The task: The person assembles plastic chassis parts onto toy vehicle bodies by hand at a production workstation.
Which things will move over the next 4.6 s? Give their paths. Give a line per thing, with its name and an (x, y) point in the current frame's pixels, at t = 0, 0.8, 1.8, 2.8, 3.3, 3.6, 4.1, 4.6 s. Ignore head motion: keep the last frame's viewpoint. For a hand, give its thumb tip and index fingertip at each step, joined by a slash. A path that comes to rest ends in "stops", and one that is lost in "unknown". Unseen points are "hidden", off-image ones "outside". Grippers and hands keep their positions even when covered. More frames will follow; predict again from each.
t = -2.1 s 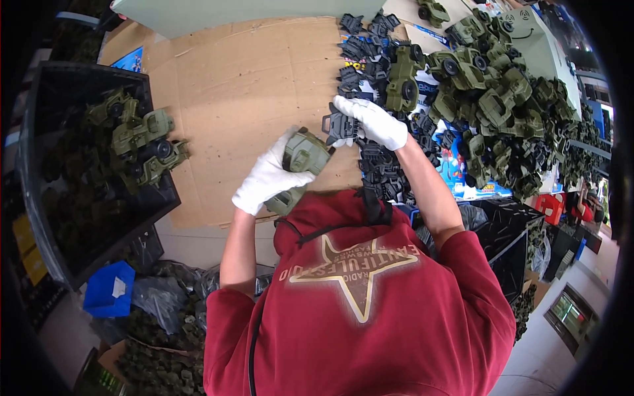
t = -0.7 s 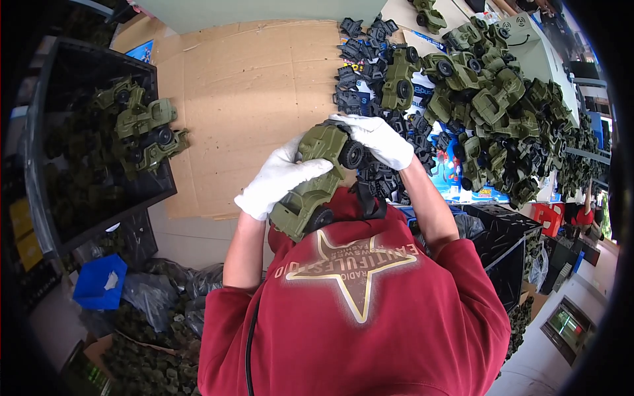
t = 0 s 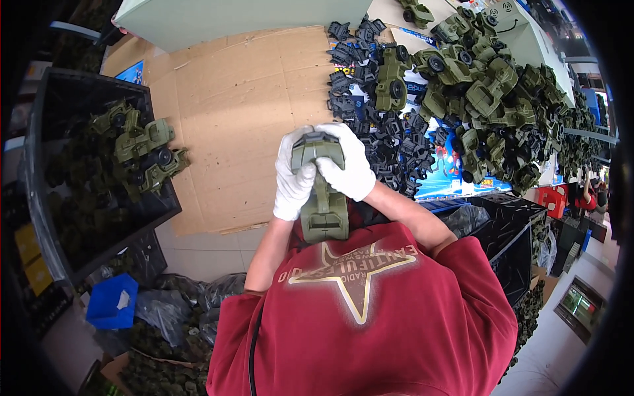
olive green toy jeep body: (162, 170) (162, 170) (238, 150) (268, 157) (291, 183) (296, 187) (302, 190) (305, 190)
left hand: (315, 167)/(304, 129) (250, 140)/(244, 136) (260, 171)/(248, 156) (273, 173)/(238, 137) (307, 188)/(299, 158) (311, 190)/(307, 162) (311, 184)/(311, 159) (317, 180)/(315, 158)
right hand: (317, 161)/(317, 128) (539, 115)/(542, 105) (500, 68)/(506, 57) (325, 118)/(321, 107) (307, 130)/(305, 109) (327, 145)/(311, 125) (340, 134)/(321, 115) (342, 131)/(319, 122)

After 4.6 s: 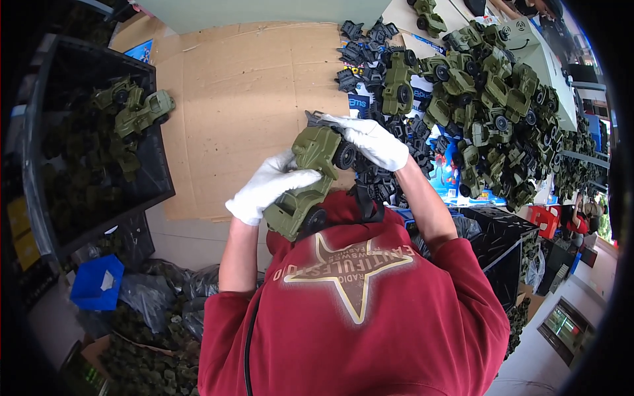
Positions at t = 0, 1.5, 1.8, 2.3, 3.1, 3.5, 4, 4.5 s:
olive green toy jeep body: (308, 180) (318, 161) (438, 149) hidden hidden hidden hidden hidden
black plastic bumper part: (322, 122) (293, 112) hidden hidden hidden hidden hidden hidden
olive green toy jeep body: (145, 114) (145, 114) (145, 114) (145, 114) (254, 141) (266, 158) (297, 175) (307, 183)
black plastic bumper part: hidden (318, 121) (318, 121) (318, 121) (315, 118) (323, 108) (322, 124) (325, 124)
left hand: (318, 174)/(316, 152) (303, 141)/(291, 107) (310, 118)/(297, 98) (266, 129)/(248, 118) (256, 167)/(274, 147) (278, 153)/(240, 129) (319, 169)/(298, 135) (331, 172)/(311, 129)
right hand: (347, 128)/(324, 117) (313, 168)/(330, 124) (419, 160)/(432, 138) (566, 141)/(562, 134) (311, 125)/(315, 111) (329, 116)/(318, 97) (337, 131)/(321, 118) (337, 126)/(320, 117)

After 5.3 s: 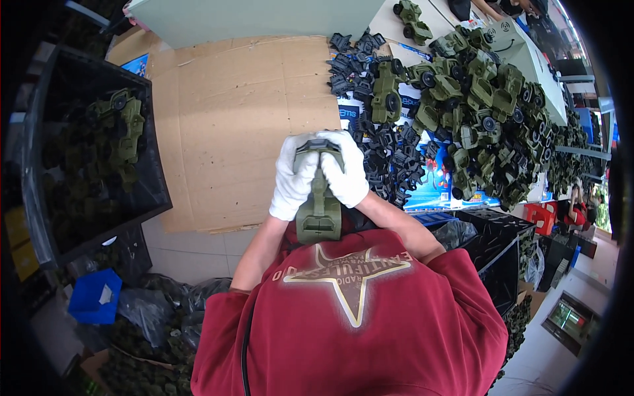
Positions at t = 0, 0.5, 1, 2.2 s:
olive green toy jeep body: (319, 193) (361, 163) hidden hidden
black plastic bumper part: (318, 145) (340, 110) hidden hidden
left hand: (318, 158)/(314, 137) (315, 114)/(306, 98) (271, 124)/(263, 118) (66, 299)/(59, 285)
right hand: (323, 159)/(323, 137) (343, 177)/(336, 150) (561, 153)/(557, 140) (100, 132)/(109, 136)

